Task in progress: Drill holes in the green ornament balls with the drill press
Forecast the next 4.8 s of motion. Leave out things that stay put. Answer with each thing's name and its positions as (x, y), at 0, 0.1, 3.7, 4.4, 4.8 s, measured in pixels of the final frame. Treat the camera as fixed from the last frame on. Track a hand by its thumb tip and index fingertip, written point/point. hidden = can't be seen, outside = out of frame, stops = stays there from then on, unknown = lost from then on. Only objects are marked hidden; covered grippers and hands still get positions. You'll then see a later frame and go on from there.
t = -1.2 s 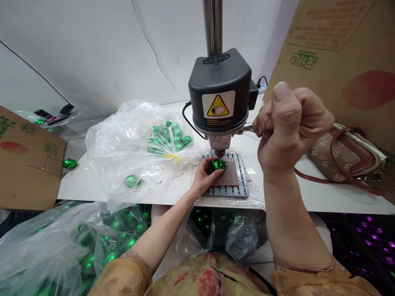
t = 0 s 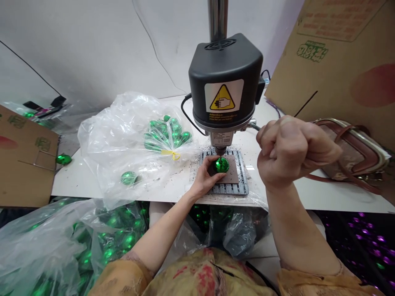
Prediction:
green ornament ball: (128, 178) (128, 178) hidden (181, 173) (211, 163)
clear plastic bag of green balls with yellow tie: (137, 142) (137, 142) (134, 147) (129, 144) (129, 144)
left hand: (226, 174)/(219, 158) (226, 174)/(219, 159) (132, 177)/(128, 174) (176, 166)/(181, 160) (214, 167)/(207, 156)

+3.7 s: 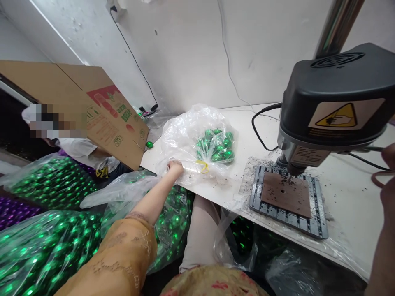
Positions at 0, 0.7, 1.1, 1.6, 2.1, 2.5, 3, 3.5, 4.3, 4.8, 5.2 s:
green ornament ball: hidden (250, 176) (291, 178) (300, 179) (308, 183) (306, 183) (305, 183) (306, 184) (250, 230) hidden hidden
drill press feed lever: hidden (381, 147) (388, 145) (394, 143) outside (384, 146) (381, 150) (383, 152) (383, 143) stops
clear plastic bag of green balls with yellow tie: (196, 144) (200, 140) stops
left hand: (189, 167)/(186, 163) (237, 168)/(240, 164) (278, 182)/(269, 168) (285, 186)/(277, 170) (294, 195)/(286, 174) (295, 195)/(285, 174) (295, 195)/(285, 175) (296, 195)/(285, 175) (247, 250)/(257, 246) (201, 163)/(198, 160) unknown

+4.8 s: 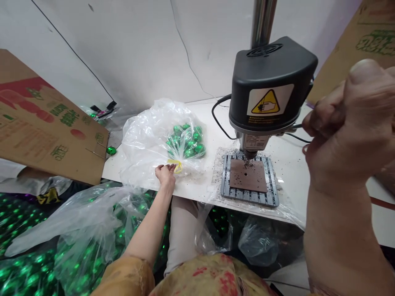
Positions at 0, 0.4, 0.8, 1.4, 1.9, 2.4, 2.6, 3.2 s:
green ornament ball: hidden hidden (184, 174) (237, 162) (246, 167) (249, 169) stops
drill press feed lever: (297, 126) (299, 125) (298, 126) (304, 125) (305, 124) (306, 124) (305, 126) (302, 129)
right hand: (366, 65)/(344, 115) (364, 67)/(342, 115) (368, 66)/(344, 115) (366, 69)/(352, 124) (363, 71)/(358, 126) (363, 70)/(355, 127) (351, 96)/(351, 144) (329, 140)/(340, 170)

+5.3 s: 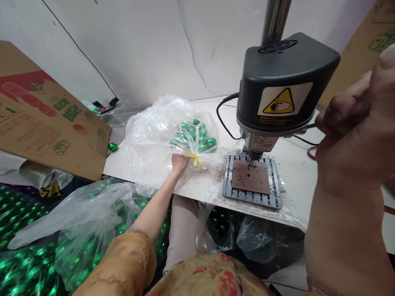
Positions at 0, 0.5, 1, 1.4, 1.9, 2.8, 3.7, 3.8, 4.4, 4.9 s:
green ornament ball: hidden hidden hidden hidden (195, 168) (228, 170) (245, 168) (244, 168) (247, 167) (251, 170)
drill press feed lever: (310, 126) (311, 125) (313, 124) (313, 127) (315, 126) (318, 129) (327, 127) stops
left hand: (191, 153)/(191, 151) (205, 150)/(206, 144) (190, 153)/(188, 152) (190, 154)/(190, 153) (194, 168)/(191, 160) (233, 168)/(228, 162) (248, 172)/(243, 159) (248, 171)/(243, 158) (251, 172)/(245, 158) (258, 177)/(252, 161)
right hand: (394, 49)/(353, 112) (390, 50)/(354, 107) outside/(361, 113) outside/(365, 110) outside/(362, 116) outside/(369, 121) outside/(375, 126) outside/(374, 125) outside/(378, 125) outside/(376, 120)

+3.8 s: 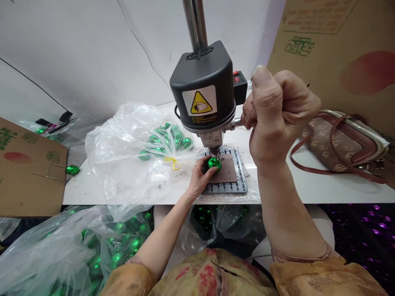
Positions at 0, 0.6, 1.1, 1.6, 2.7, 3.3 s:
green ornament ball: (214, 164) (215, 163) (219, 165) (220, 166) (219, 165) (204, 185)
drill press feed lever: (238, 123) (237, 123) (238, 123) (237, 125) (233, 122) (240, 113)
left hand: (216, 167)/(211, 156) (219, 166)/(213, 155) (225, 171)/(218, 156) (225, 171)/(218, 157) (226, 170)/(218, 156) (210, 190)/(207, 179)
right hand: (262, 73)/(264, 117) (261, 72)/(266, 117) (260, 66)/(264, 113) (257, 124)/(272, 151) (255, 65)/(260, 109) (247, 41)/(254, 73)

